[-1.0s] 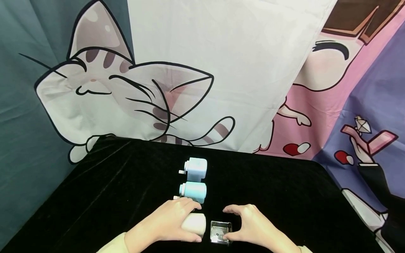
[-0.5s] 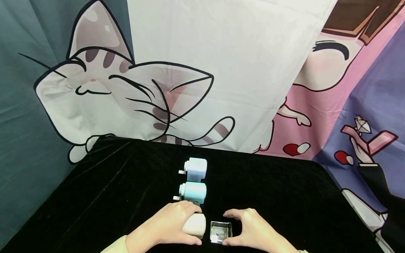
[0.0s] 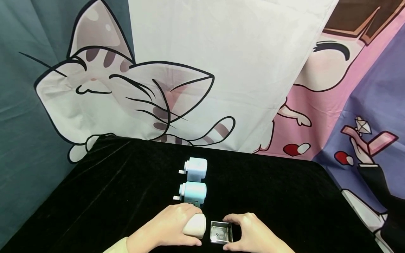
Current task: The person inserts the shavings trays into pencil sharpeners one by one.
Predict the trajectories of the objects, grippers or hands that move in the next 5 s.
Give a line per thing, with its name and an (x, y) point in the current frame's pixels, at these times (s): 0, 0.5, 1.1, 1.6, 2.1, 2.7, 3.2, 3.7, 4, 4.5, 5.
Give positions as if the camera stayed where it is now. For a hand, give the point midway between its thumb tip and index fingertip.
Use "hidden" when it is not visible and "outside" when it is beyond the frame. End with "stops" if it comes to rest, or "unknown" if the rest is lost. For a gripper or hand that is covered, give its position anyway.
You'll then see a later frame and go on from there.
clear plastic shavings tray: (221, 233) (221, 232) (218, 232) (213, 230) (208, 230) stops
right hand: (223, 236) (222, 237) (219, 236) (213, 233) (207, 233) (202, 233) (201, 232) (201, 232) (205, 232) stops

